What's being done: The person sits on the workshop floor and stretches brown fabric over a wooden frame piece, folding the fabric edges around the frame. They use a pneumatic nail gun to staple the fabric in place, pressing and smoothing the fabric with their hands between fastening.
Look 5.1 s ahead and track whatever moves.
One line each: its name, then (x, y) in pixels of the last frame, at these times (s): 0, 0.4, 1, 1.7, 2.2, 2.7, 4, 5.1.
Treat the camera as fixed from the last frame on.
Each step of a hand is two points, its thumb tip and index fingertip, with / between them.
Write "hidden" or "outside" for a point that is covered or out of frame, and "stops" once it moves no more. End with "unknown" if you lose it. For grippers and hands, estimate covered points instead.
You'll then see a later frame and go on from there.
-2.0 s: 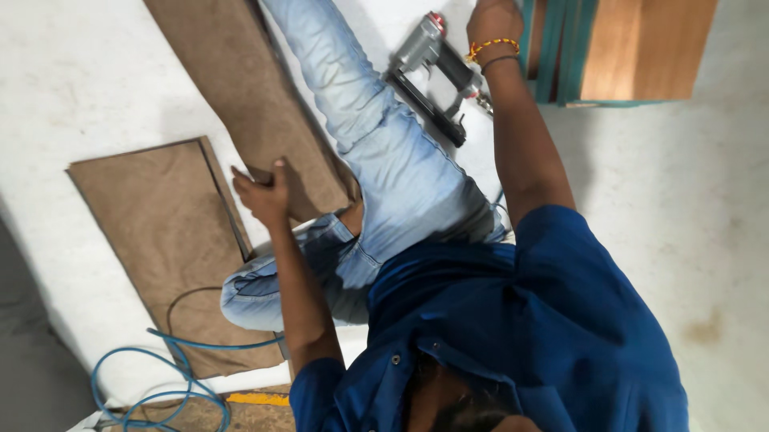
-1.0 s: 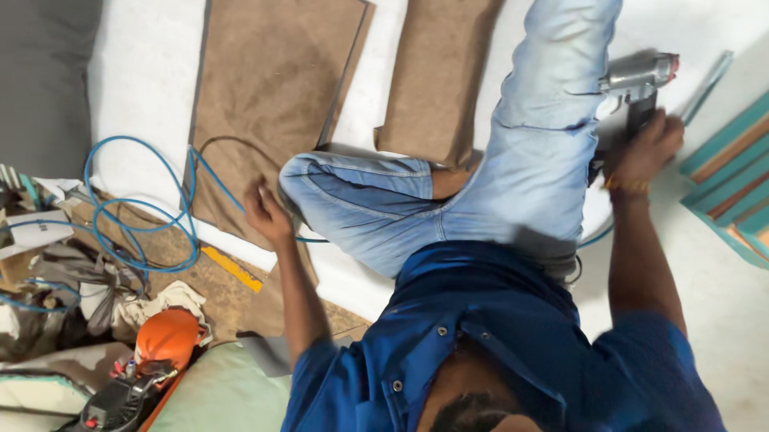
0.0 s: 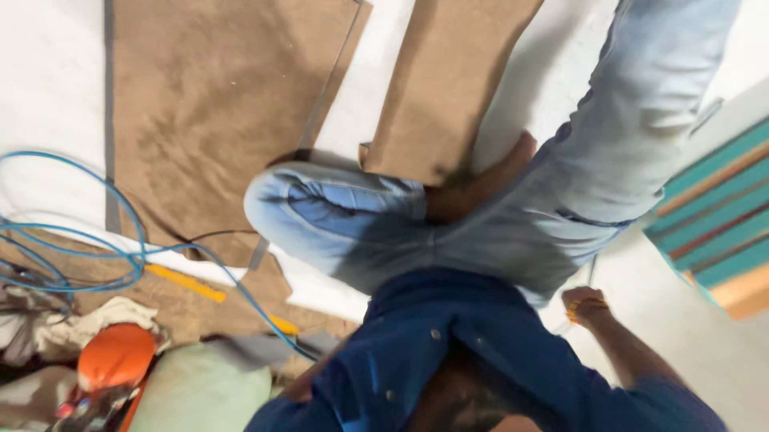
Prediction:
wooden panel wrapped in brown fabric: (447, 66) (447, 66) (478, 13) (470, 47) (466, 49) (490, 58) (493, 55) (486, 52)
left hand: (370, 317)/(368, 316) (399, 160)/(381, 137) (455, 29)/(423, 1) (510, 81)/outside (486, 107)/(441, 45) outside outside outside
right hand: (541, 299)/(545, 291) (534, 162)/(533, 161) (477, 59)/(505, 13) (432, 122)/(478, 81) (493, 37)/(510, 16) outside outside outside

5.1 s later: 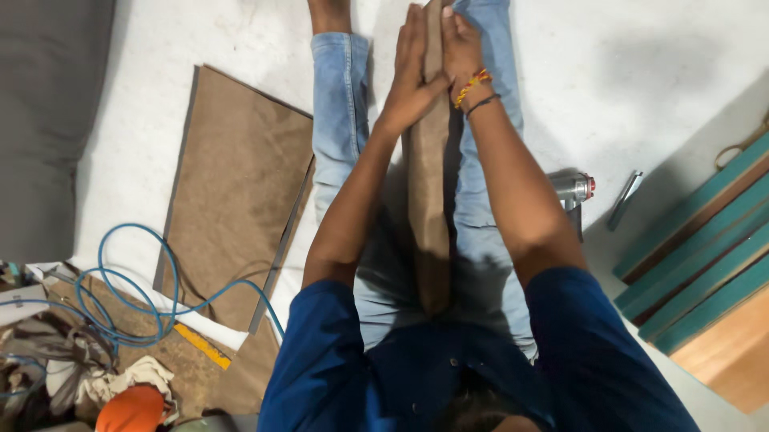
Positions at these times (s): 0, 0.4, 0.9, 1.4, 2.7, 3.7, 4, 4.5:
wooden panel wrapped in brown fabric: (430, 150) (434, 153) (417, 204) (375, 221) (373, 179) (371, 182) (373, 186) (371, 176)
left hand: (451, 76)/(421, 6) (446, 114)/(418, 24) (441, 161)/(364, 74) (385, 166)/(289, 96) (366, 12)/(358, 12) (317, 135)/(292, 74) (342, 148)/(295, 93) (309, 64)/(340, 53)
right hand: outside/(429, 8) (470, 3)/(439, 11) (436, 52)/(411, 61) (334, 78)/(336, 74) (389, 79)/(397, 96) (346, 48)/(346, 75) (349, 48)/(346, 74) (366, 47)/(377, 71)

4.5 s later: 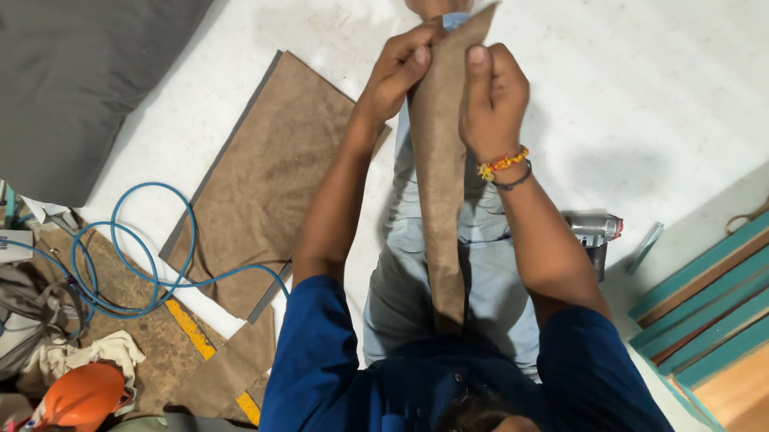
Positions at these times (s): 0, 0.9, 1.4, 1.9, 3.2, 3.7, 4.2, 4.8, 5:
wooden panel wrapped in brown fabric: (441, 168) (432, 172) (436, 185) (427, 175) (399, 171) (439, 232) (564, 272) (553, 243) (559, 255)
left hand: (424, 53)/(442, 55) (386, 85)/(395, 49) (455, 143)/(428, 89) (388, 70)/(389, 23) (412, 236)/(341, 182) (479, 315)/(401, 266) (572, 412)/(544, 295) (567, 285)/(526, 173) (635, 341)/(615, 202)
right hand: (475, 50)/(470, 77) (449, 47)/(439, 74) (438, 50)/(433, 76) (436, 45)/(422, 62) (452, 127)/(439, 93) (476, 189)/(466, 157) (667, 166)/(608, 175) (635, 129)/(591, 140) (616, 147)/(579, 154)

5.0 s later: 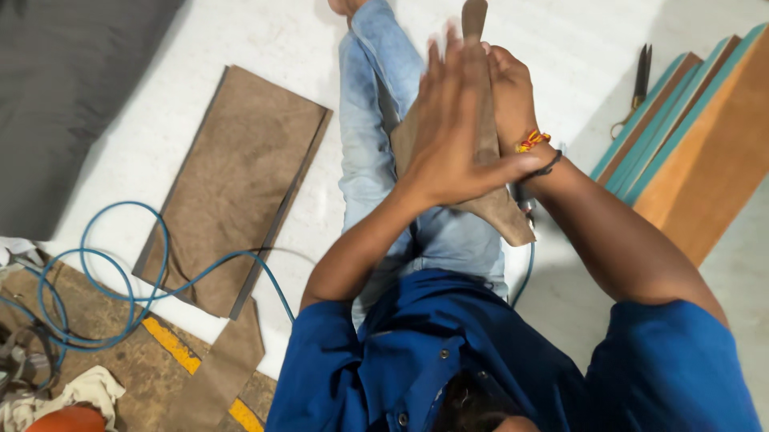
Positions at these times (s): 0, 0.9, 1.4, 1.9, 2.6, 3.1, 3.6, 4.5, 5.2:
wooden panel wrapped in brown fabric: (469, 138) (451, 131) (445, 142) (371, 160) (298, 184) (322, 177) (309, 178) (321, 173) (348, 152)
gray and red pneumatic staple gun: (514, 176) (514, 176) (514, 176) (514, 176) (509, 181) (516, 146) (363, 104) (487, 93) (487, 181)
left hand: (529, 168)/(483, 69) (532, 157)/(521, 82) (446, 111)/(419, 51) (362, 81)/(320, 47) (232, 154)/(217, 129) (280, 127)/(252, 109) (277, 128)/(242, 101) (286, 124)/(211, 105) (377, 223)/(346, 204)
right hand: (484, 49)/(465, 67) (480, 71)/(464, 89) (455, 57)/(439, 77) (368, 78)/(371, 98) (507, 190)/(527, 175) (510, 170)/(533, 149) (379, 139)/(369, 122) (485, 130)/(506, 102) (448, 141)/(441, 145)

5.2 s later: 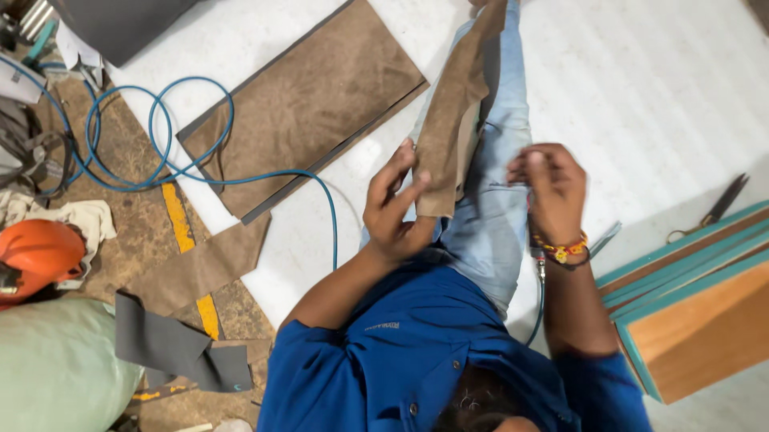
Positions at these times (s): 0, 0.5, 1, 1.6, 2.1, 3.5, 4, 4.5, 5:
wooden panel wrapped in brown fabric: (457, 120) (496, 133) (521, 160) (522, 167) (517, 168) (461, 112) (459, 115) (453, 90) (453, 93)
gray and red pneumatic staple gun: (535, 204) (535, 204) (535, 204) (535, 204) (535, 204) (547, 219) (600, 188) (514, 166) (527, 136)
left hand: (443, 199)/(430, 166) (509, 229)/(513, 222) (485, 137)/(492, 101) (539, 282)/(573, 214) (518, 203)/(536, 139) (441, 160)/(391, 118) (451, 147)/(401, 107) (444, 139)/(391, 93) (449, 124)/(381, 79)
right hand: (534, 162)/(523, 162) (527, 137)/(504, 155) (557, 167)/(536, 182) (523, 215)/(526, 205) (536, 186)/(520, 191) (516, 222)/(543, 224) (571, 213)/(579, 193) (515, 199)/(517, 169) (536, 164)/(543, 137)

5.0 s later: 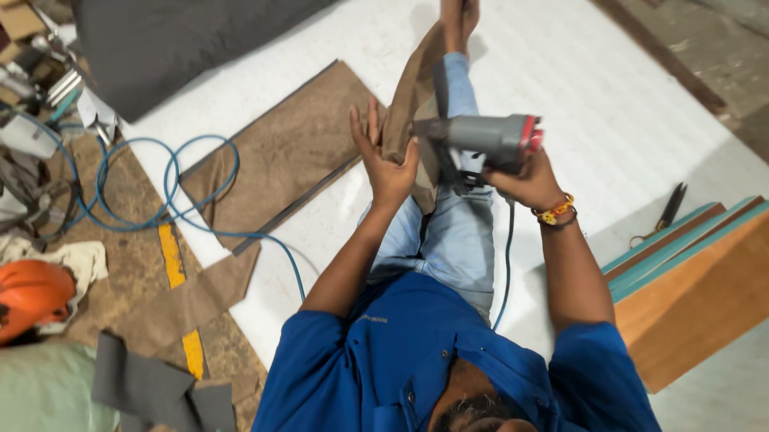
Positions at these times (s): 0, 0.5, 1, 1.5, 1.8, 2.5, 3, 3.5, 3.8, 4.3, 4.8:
wooden panel wrapped in brown fabric: (415, 114) (456, 124) (504, 147) (494, 172) (496, 165) (450, 133) (411, 128) (405, 137) (403, 129) (392, 141) (395, 136)
gray and red pneumatic staple gun: (481, 146) (528, 237) (551, 220) (551, 220) (551, 220) (551, 220) (551, 220) (515, 239) (516, 217) (452, 105) (466, 89)
left hand: (414, 140)/(355, 105) (468, 173)/(436, 130) (522, 208)/(512, 147) (457, 146)/(455, 121) (495, 164)/(490, 114) (446, 114)/(444, 76) (407, 149)/(418, 84) (394, 172)/(384, 90) (391, 169)/(381, 94) (384, 172)/(372, 118) (383, 170)/(379, 104)
right hand: (493, 173)/(496, 150) (506, 234)/(519, 228) (572, 118)/(530, 124) (547, 128)/(516, 142) (535, 128)/(506, 139) (477, 99)/(458, 123) (423, 92)/(412, 114) (488, 245)/(511, 239) (511, 239)/(529, 229) (444, 156)/(440, 132) (453, 140)/(453, 125)

